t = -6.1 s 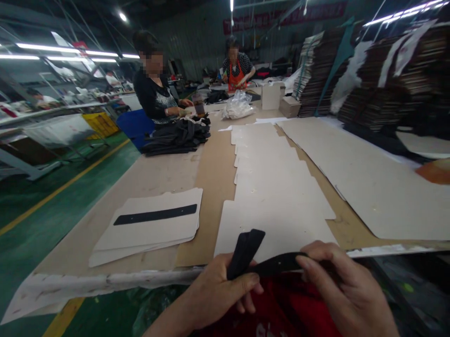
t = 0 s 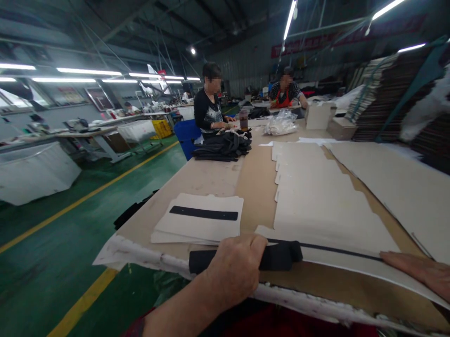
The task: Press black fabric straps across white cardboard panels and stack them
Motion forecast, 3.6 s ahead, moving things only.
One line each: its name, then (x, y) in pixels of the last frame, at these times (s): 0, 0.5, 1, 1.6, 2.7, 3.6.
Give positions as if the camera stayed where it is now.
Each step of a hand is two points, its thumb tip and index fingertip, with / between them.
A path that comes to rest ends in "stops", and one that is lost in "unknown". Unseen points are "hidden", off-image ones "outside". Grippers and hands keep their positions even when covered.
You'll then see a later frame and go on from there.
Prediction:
bundle of black fabric straps: (246, 258) (136, 216) (190, 223) (242, 259) (290, 268) (251, 237)
black fabric strap: (330, 249) (212, 185) (210, 211) stops
black fabric strap: hidden hidden hidden hidden (315, 278) (308, 259)
white cardboard panel: (337, 260) (213, 189) (208, 215) stops
white cardboard panel: (329, 221) (329, 221) (329, 221) (323, 237) (319, 263) (319, 263)
left hand: (250, 263)/(263, 253) (156, 211)/(170, 195) (197, 224)/(198, 222) (257, 251)/(270, 235) (319, 287)/(312, 306) (261, 242)/(257, 240)

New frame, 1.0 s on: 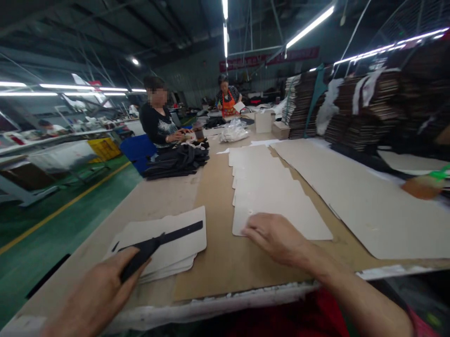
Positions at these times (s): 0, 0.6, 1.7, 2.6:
bundle of black fabric straps: (134, 262) (203, 279) (243, 272) (210, 252)
black fabric strap: hidden hidden (262, 274) (263, 254)
white cardboard panel: (281, 214) (274, 229) (266, 256) (266, 256)
left hand: (143, 261)/(147, 256) (218, 265)/(231, 242) (265, 280)/(265, 301) (220, 253)/(218, 252)
right hand: (245, 227)/(249, 234) (313, 253)/(313, 238) (271, 279)/(272, 288) (308, 253)/(310, 251)

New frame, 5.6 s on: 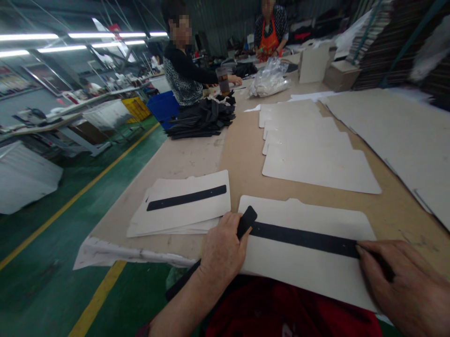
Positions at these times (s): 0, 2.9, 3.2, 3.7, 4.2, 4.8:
bundle of black fabric straps: (218, 248) (224, 222) (241, 193) (248, 249) (270, 255) (277, 259)
black fabric strap: (304, 239) (178, 199) stops
white cardboard panel: (316, 168) (316, 168) (312, 163) (308, 225) (320, 231) (320, 231)
left hand: (245, 227)/(244, 220) (247, 202)/(256, 198) (269, 177)/(269, 171) (227, 254)/(241, 224) (314, 325)/(299, 288) (322, 304)/(299, 293)
right hand: (361, 253)/(361, 245) (338, 179)/(348, 172) (341, 179)/(353, 179) (370, 277)/(379, 244) (308, 263)/(291, 234) (301, 265)/(288, 235)

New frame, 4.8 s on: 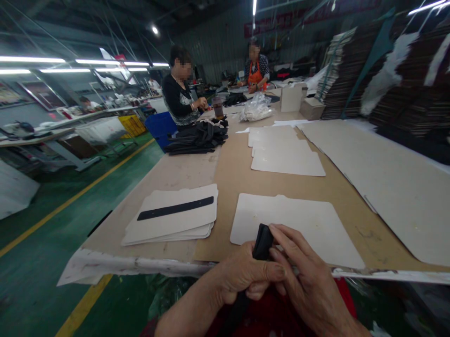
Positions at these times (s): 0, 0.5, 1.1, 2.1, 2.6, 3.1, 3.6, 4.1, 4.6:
bundle of black fabric straps: (260, 248) (261, 247) (243, 255) (234, 213) (234, 213) (235, 213) (235, 213) (209, 247) (206, 244)
black fabric strap: hidden (282, 255) (287, 261) (282, 220) (281, 219) (281, 219) (281, 219) (286, 222) (285, 223)
left hand: (289, 272)/(278, 276) (287, 260)/(285, 266) (262, 270)/(256, 273) (239, 216)/(237, 211) (240, 216)/(238, 212) (242, 215)/(238, 211) (241, 215)/(239, 212) (242, 222)/(245, 222) (240, 219)/(240, 214)
right hand: (279, 253)/(268, 229) (286, 256)/(284, 265) (324, 252)/(323, 256) (332, 221)/(331, 225) (331, 221)/(330, 223) (331, 222)/(328, 222) (330, 223)/(328, 221) (330, 226)/(329, 227) (331, 226)/(332, 228)

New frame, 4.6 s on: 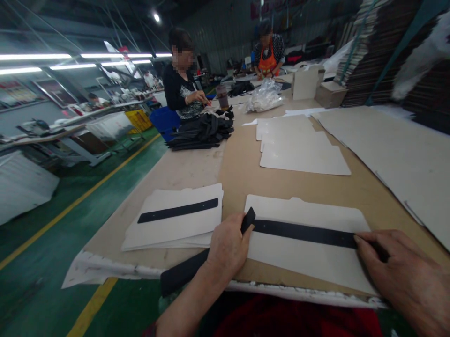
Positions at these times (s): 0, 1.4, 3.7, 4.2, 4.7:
bundle of black fabric straps: (210, 253) (213, 252) hidden (274, 162) (272, 185)
black fabric strap: (302, 233) (305, 231) (175, 218) stops
white cardboard panel: (304, 157) (304, 157) (304, 157) (300, 155) (299, 173)
right hand: (362, 239)/(360, 240) (362, 239)/(363, 241) (251, 203)/(247, 190) (322, 165)/(330, 166) unknown

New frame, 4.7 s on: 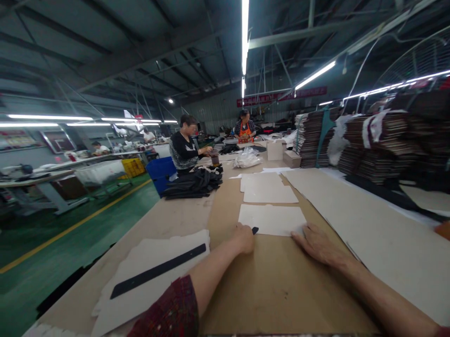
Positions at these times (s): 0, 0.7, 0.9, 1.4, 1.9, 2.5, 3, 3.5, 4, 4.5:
bundle of black fabric straps: (254, 231) (242, 301) (252, 302) (259, 306) (267, 312) (272, 314) (252, 311) (228, 272) (230, 257) (230, 259)
black fabric strap: hidden hidden hidden hidden hidden (289, 315) (292, 311) (280, 279) (278, 268) (277, 268)
white cardboard panel: (273, 220) (284, 273) stops
left hand: (257, 243)/(252, 235) outside/(269, 314) outside/(276, 327) outside/(278, 327) outside outside outside/(286, 333) (235, 274)/(237, 271) (239, 262)/(237, 259) (239, 261)/(236, 259)

